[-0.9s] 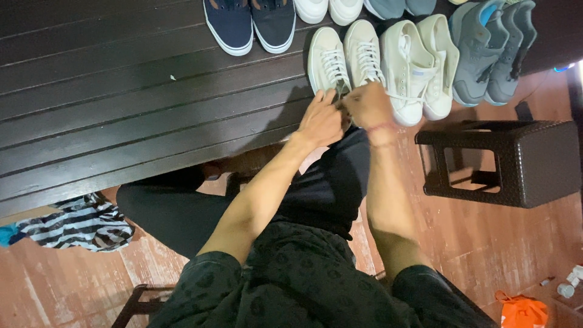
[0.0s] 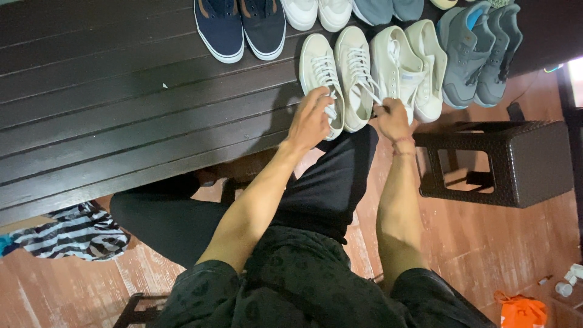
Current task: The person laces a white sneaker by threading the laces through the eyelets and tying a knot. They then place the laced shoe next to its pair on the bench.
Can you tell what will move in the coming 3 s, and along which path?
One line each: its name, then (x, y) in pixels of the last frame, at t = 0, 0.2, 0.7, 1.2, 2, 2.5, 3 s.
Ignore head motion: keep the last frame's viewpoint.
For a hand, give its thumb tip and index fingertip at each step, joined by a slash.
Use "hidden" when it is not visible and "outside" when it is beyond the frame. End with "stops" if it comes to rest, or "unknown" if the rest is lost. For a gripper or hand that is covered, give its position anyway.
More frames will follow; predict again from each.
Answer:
left hand: (324, 113)/(331, 103) (312, 120)/(319, 110) (348, 104)/(352, 96) (342, 110)/(345, 108) (268, 171)/(271, 168) (249, 184)/(247, 180) (249, 187)/(247, 181)
right hand: (379, 107)/(380, 103) (397, 118)/(394, 124) (415, 100)/(415, 103) (379, 109)/(380, 103) (350, 125)/(354, 114) (333, 119)/(353, 116) (336, 114)/(357, 119)

